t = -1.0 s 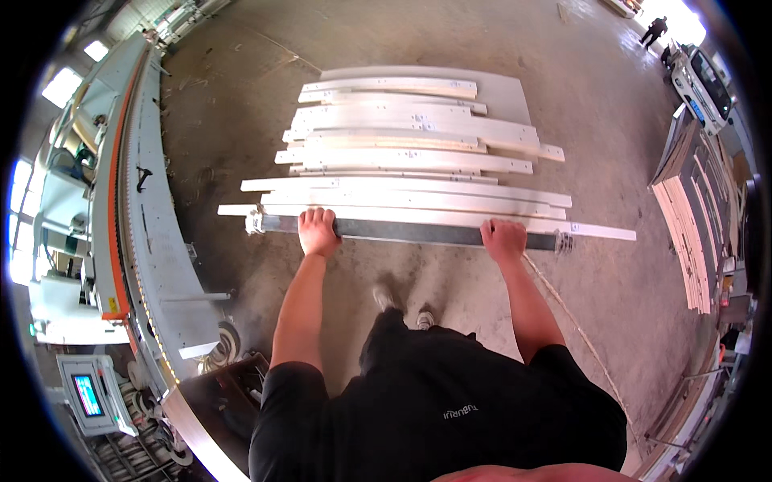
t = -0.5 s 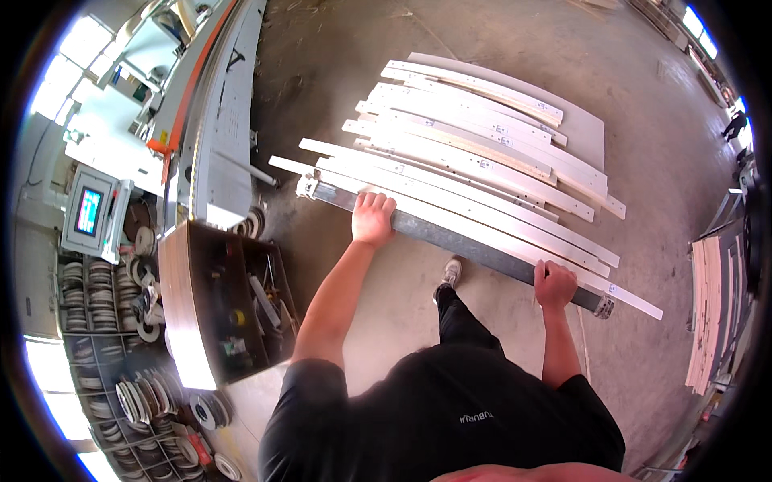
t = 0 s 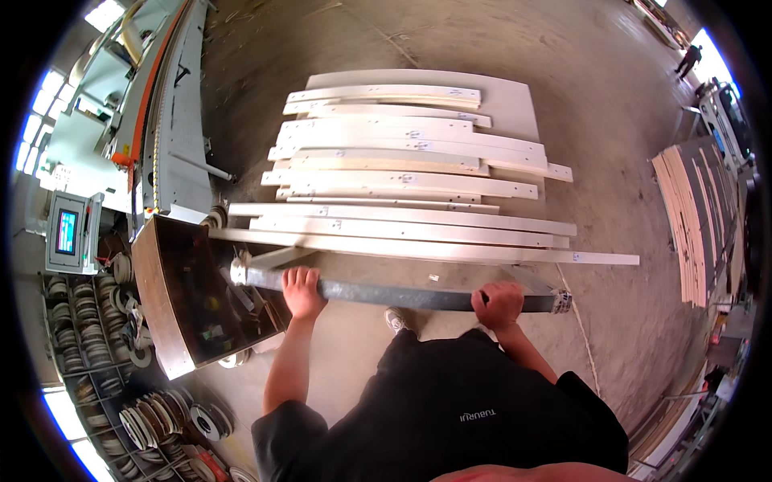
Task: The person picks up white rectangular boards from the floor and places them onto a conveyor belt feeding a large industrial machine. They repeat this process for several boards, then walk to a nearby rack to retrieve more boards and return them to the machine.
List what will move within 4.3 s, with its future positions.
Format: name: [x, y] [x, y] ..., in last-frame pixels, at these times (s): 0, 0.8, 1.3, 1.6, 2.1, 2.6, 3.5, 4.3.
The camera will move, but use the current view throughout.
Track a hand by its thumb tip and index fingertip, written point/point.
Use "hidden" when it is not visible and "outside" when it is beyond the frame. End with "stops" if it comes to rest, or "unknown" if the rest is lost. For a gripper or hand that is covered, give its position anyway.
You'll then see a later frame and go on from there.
metal cart loaded with white boards: [404, 183] [342, 438] [322, 439] [321, 420] [323, 447] [296, 456] outside [240, 463]
left hand: [320, 288]/[317, 275] [267, 466]/[261, 461] [297, 473]/[300, 470] [280, 458]/[272, 451] [288, 476]/[279, 471] outside/[278, 475] outside [221, 479]/[223, 475]
right hand: [477, 293]/[484, 296] outside outside [438, 479]/outside outside outside outside outside

